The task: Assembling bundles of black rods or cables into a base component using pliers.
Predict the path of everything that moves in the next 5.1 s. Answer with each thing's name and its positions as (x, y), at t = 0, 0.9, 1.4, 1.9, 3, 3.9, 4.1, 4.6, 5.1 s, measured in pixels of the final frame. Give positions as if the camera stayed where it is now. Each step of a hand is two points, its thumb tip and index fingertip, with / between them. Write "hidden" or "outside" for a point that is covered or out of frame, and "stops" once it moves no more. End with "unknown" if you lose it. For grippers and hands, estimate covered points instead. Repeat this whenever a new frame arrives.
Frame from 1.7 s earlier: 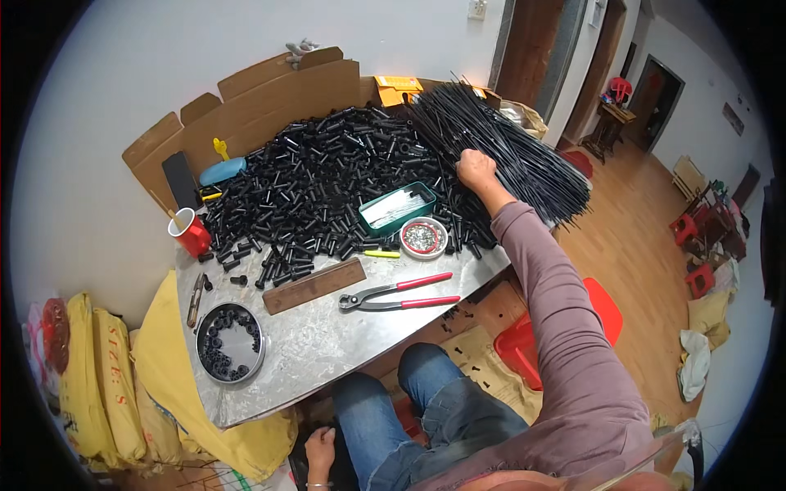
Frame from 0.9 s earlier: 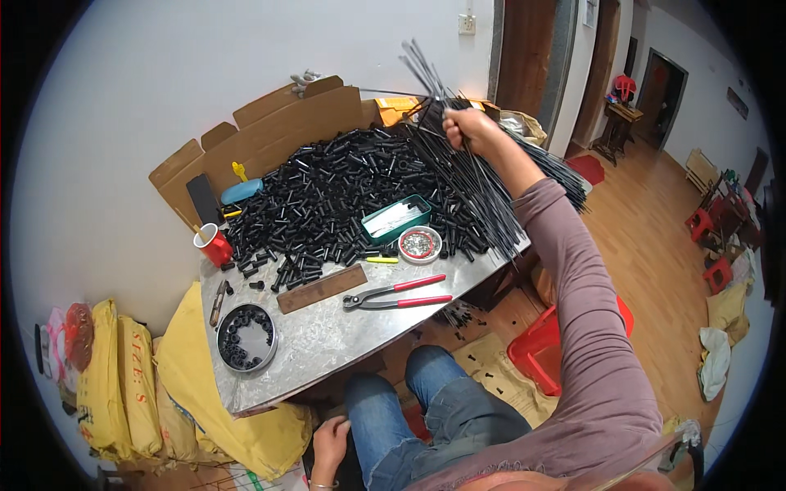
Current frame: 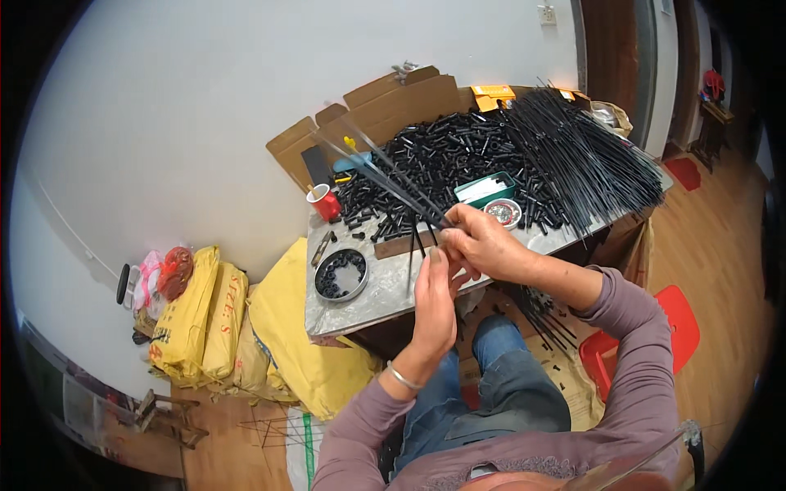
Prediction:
bundle of long black rods: (448, 231) (367, 192) (394, 192) (409, 178) (401, 186) (382, 213) (377, 206) (375, 196) (408, 244)
left hand: (437, 253)/(452, 246) (349, 156)/(367, 157) (379, 155)/(395, 148) (415, 171)/(419, 153) (410, 175)/(422, 174) (381, 188)/(391, 184) (380, 190)/(388, 181) (396, 219)/(413, 205) (429, 283)/(439, 276)
right hand: (445, 234)/(448, 231) (400, 267)/(406, 276) (460, 243)/(459, 248) (539, 176)/(544, 178) (459, 222)/(456, 220) (436, 231)/(437, 235) (475, 254)/(476, 243) (432, 255)/(415, 208) (429, 220)/(409, 198)

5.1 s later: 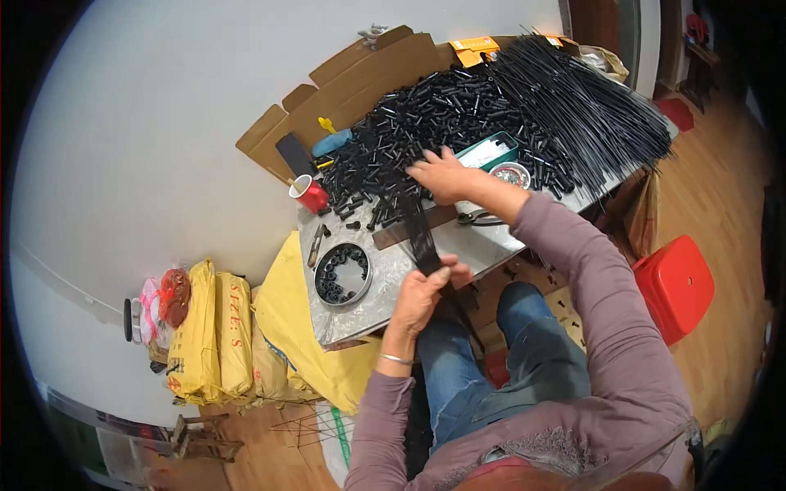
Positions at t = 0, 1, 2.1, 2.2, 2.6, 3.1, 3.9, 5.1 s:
bundle of long black rods: (415, 227) (429, 253) (433, 250) (433, 251) (433, 253) stops
thin silver wire: hidden hidden (479, 141) (479, 142) (434, 212) (426, 215) (433, 212) (414, 208)
left hand: (448, 272)/(456, 261) (412, 227)/(420, 216) (426, 230)/(433, 215) (425, 229)/(431, 216) (423, 226)/(428, 214) (424, 227)/(431, 216) (436, 227)/(442, 217) (425, 227)/(431, 219)
right hand: (433, 195)/(408, 173) (448, 207)/(436, 195) (487, 145)/(485, 145) (481, 140)/(482, 141) (444, 202)/(443, 196) (438, 213)/(435, 205) (441, 205)/(443, 198) (430, 205)/(421, 196)

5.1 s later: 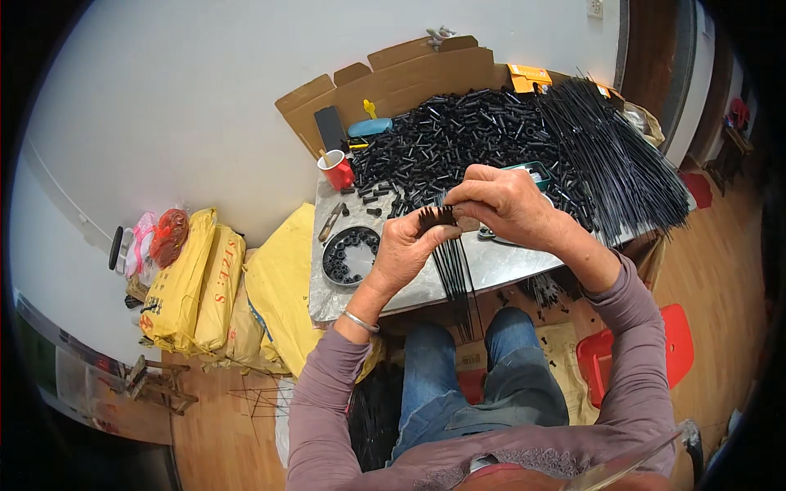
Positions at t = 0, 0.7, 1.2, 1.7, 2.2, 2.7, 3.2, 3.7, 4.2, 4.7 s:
bundle of long black rods: (452, 260) (455, 263) (459, 263) (457, 262) (456, 262) (455, 264) (458, 266) (466, 269) (467, 286) hidden
thin silver wire: (447, 209) (448, 218) (451, 217) (442, 216) (438, 217) (437, 217) (425, 215) (473, 222) (505, 227) hidden
left hand: (451, 230)/(457, 224) (463, 243)/(468, 232) (468, 245)/(469, 231) (459, 237)/(462, 230) (459, 241)/(462, 232) (469, 241)/(475, 235) (475, 297)/(471, 260) (481, 293)/(461, 239) (486, 318)/(461, 264) unknown
right hand: (463, 209)/(457, 199) (460, 221)/(461, 213) (461, 221)/(460, 211) (458, 218)/(453, 208) (452, 219)/(451, 211) (449, 224)/(450, 211) (432, 224)/(433, 212) (441, 217)/(436, 212) (521, 173)/(520, 170) (503, 163)/(504, 160)

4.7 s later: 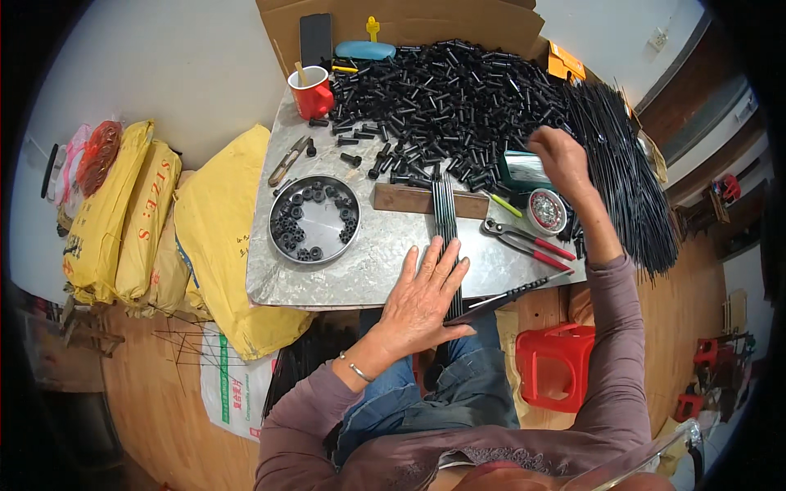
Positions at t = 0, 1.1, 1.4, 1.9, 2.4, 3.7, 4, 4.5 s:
thin silver wire: hidden (535, 231) (528, 218) (534, 231) (534, 235) (532, 242) (533, 256) (535, 283)
thin silver wire: (528, 147) (457, 183) (453, 183) (452, 185) (452, 180) (454, 180) (437, 178) (449, 192)
right hand: (529, 148)/(530, 145) (469, 186)/(466, 181) (466, 185)/(462, 180) (467, 183)/(466, 179) (459, 180)/(459, 176) (465, 167)/(464, 157) (460, 165)/(458, 161) (532, 166)/(532, 162)

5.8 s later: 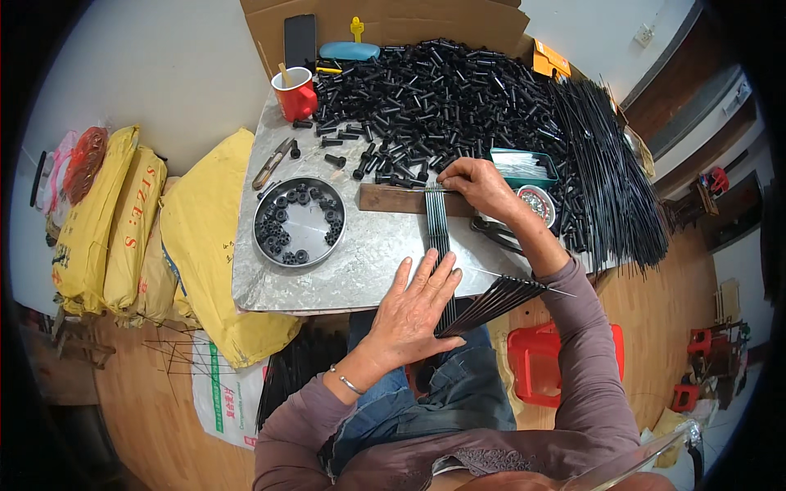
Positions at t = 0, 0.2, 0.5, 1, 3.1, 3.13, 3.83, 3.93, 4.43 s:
right hand: (449, 182)/(444, 179) (448, 182)/(443, 179) (452, 181)/(452, 181) (451, 181)/(446, 179) (457, 180)/(442, 163) (457, 178)/(442, 162) (455, 177)/(444, 163) (455, 178)/(445, 166) (465, 182)/(460, 179)

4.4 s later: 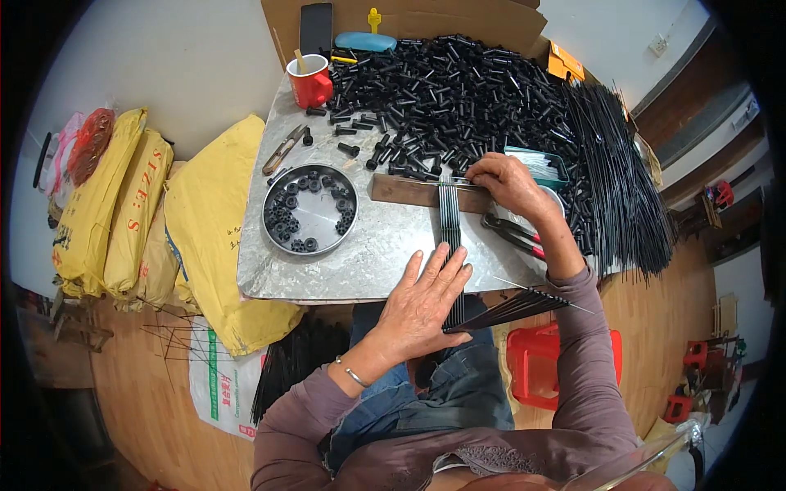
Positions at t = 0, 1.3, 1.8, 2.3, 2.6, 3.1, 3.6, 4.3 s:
bundle of long black rods: hidden hidden hidden (451, 284) (461, 251) (381, 315) (393, 412) (432, 296)
thin silver wire: hidden hidden hidden (524, 275) (503, 321) (459, 397) (470, 391) hidden
right hand: (478, 178)/(474, 175) (469, 177)/(465, 175) (475, 169)/(471, 163) (468, 199)/(449, 189) (453, 233)/(439, 214) (447, 380)/(442, 383) (448, 392)/(435, 380) (407, 377)/(409, 368)

